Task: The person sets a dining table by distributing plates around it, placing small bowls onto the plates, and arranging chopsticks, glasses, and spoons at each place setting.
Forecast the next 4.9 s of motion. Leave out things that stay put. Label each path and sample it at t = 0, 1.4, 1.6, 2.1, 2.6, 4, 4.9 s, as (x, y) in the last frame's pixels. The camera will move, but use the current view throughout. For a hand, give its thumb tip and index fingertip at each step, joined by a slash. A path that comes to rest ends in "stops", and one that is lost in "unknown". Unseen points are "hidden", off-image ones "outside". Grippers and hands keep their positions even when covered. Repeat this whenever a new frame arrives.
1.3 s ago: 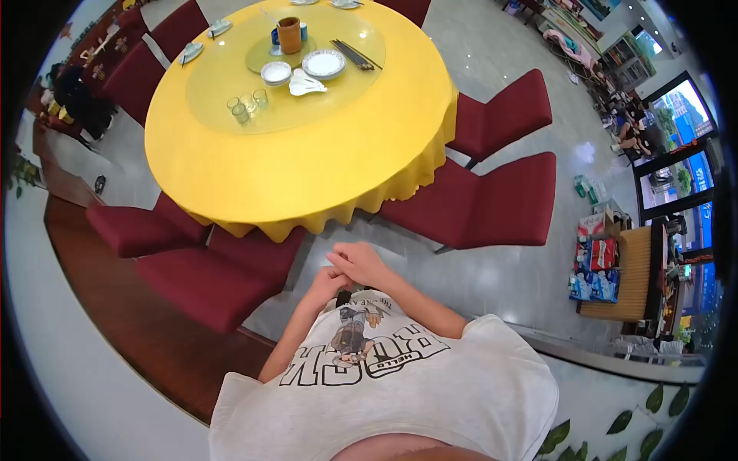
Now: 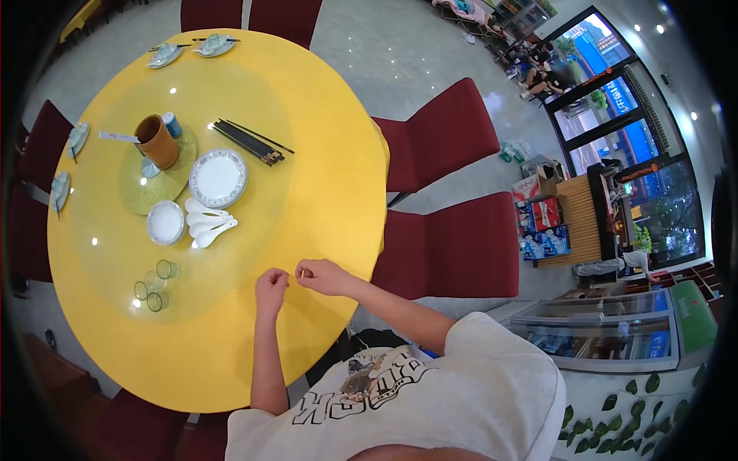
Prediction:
white plate with patterned rim: (218, 177) (217, 176) (217, 176) (218, 175) (252, 199) (346, 151) (341, 138)
left hand: (286, 278)/(289, 278) (191, 180)/(191, 176) (188, 183)/(189, 181) (188, 182)/(186, 181) (224, 213)/(216, 211) (327, 157)/(321, 157) (326, 166)/(320, 166)
right hand: (300, 282)/(301, 277) (245, 180)/(253, 187) (242, 182)/(251, 187) (243, 182)/(253, 186) (281, 202)/(290, 204) (367, 153)/(370, 156) (369, 146)/(372, 146)

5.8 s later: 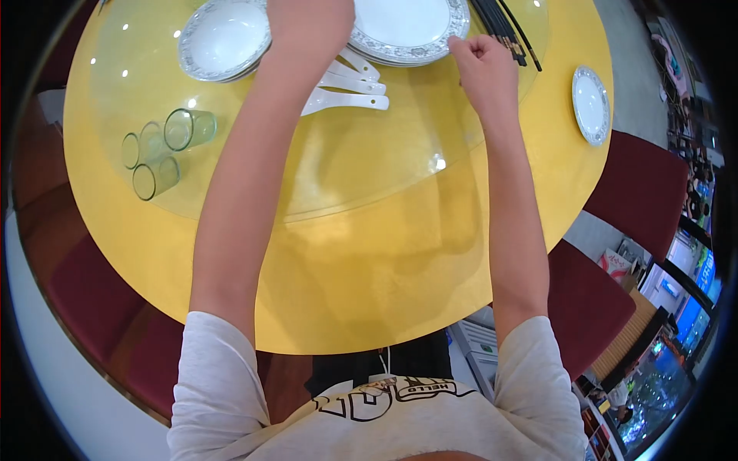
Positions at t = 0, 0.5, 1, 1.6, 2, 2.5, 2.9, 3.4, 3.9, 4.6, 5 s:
white plate with patterned rim: (404, 14) (403, 18) (517, 124) (512, 192) (511, 190) (508, 188) (508, 188) (507, 190) (511, 172) stops
white plate with patterned rim: hidden hidden (392, 16) (392, 16) (392, 16) (392, 16) (392, 16) (358, 34) (388, 46) (395, 103) (282, 205)
left hand: outside outside (478, 97)/(459, 78) (479, 187)/(468, 175) (474, 185)/(467, 174) (359, 37)/(346, 21) outside outside outside (318, 58)/(309, 56) (237, 213)/(235, 214)
right hand: (454, 39)/(460, 60) (458, 46)/(460, 65) (552, 169)/(551, 187) (538, 217)/(538, 225) (535, 211)/(534, 220) (535, 212)/(533, 220) (536, 212)/(533, 220) (535, 213)/(533, 219) (539, 220)/(537, 225) (471, 123)/(459, 122) (352, 194)/(350, 208)

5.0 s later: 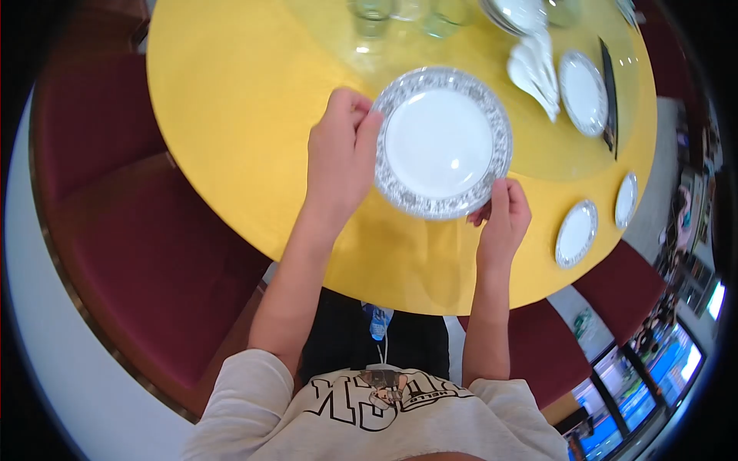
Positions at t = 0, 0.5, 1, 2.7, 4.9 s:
white plate with patterned rim: (441, 143) (370, 156) (362, 160) (298, 157) (298, 157)
white plate with patterned rim: (582, 93) (582, 93) (582, 93) (601, 143) hidden
left hand: (377, 116)/(367, 116) (322, 159)/(313, 156) (306, 164)/(303, 161) (587, 78)/(581, 70) unknown
right hand: (501, 178)/(486, 189) (424, 162)/(418, 173) (411, 162)/(418, 174) (609, 168)/(603, 164) unknown

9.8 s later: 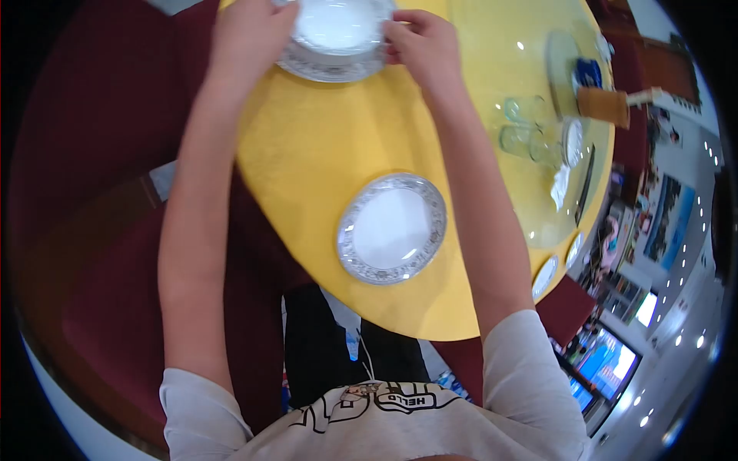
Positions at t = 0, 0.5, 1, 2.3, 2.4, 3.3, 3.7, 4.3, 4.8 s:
small white bowl: (339, 18) (341, 12) (343, 2) stops
small white bowl: (573, 142) (573, 142) (577, 140) (567, 215) (518, 237) (395, 251) (467, 268) stops
small white bowl: hidden hidden hidden (575, 139) (575, 139) (575, 139) (575, 139) (565, 150) (567, 139)
left hand: (288, 4)/outside (480, 8)/outside (595, 129)/(593, 115) (564, 213)/(557, 201) (512, 241)/(504, 231) (336, 245)/(323, 235) (490, 197)/(481, 185) (587, 131)/(587, 122) (574, 108)/(573, 102)
right hand: (385, 26)/(388, 21) (590, 131)/(584, 124) (592, 164)/(590, 162) (582, 230)/(586, 220) (543, 247)/(547, 235) (438, 239)/(440, 229) (554, 217)/(550, 215) (582, 148)/(580, 146) (587, 148)/(587, 143)

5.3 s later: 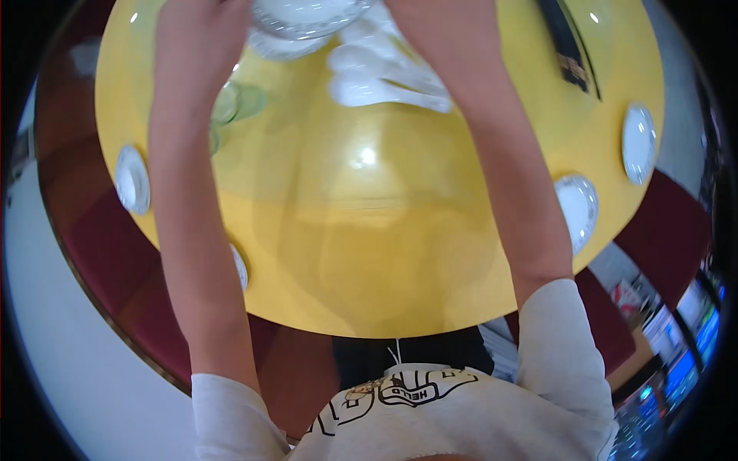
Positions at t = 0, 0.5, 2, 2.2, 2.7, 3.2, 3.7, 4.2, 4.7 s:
small white bowl: (311, 8) (621, 247) (580, 259) stops
small white bowl: (285, 44) (285, 44) (309, 31) (312, 32) (322, 18) (653, 153) (649, 183) (648, 170) (663, 177)
left hand: outside (614, 233)/(605, 224) (252, 10)/(242, 11) (256, 22)/(245, 28) (264, 10)/(259, 14) (643, 94)/(628, 83) (648, 153)/(640, 148) (643, 138)/(635, 130) (568, 66)/(570, 42)
right hand: outside (640, 258)/(639, 253) (367, 14)/(378, 5) (353, 23)/(370, 9) (397, 5)/outside (673, 179)/(673, 164) (654, 200)/(654, 191) (652, 186)/(653, 179) (628, 106)/(628, 96)

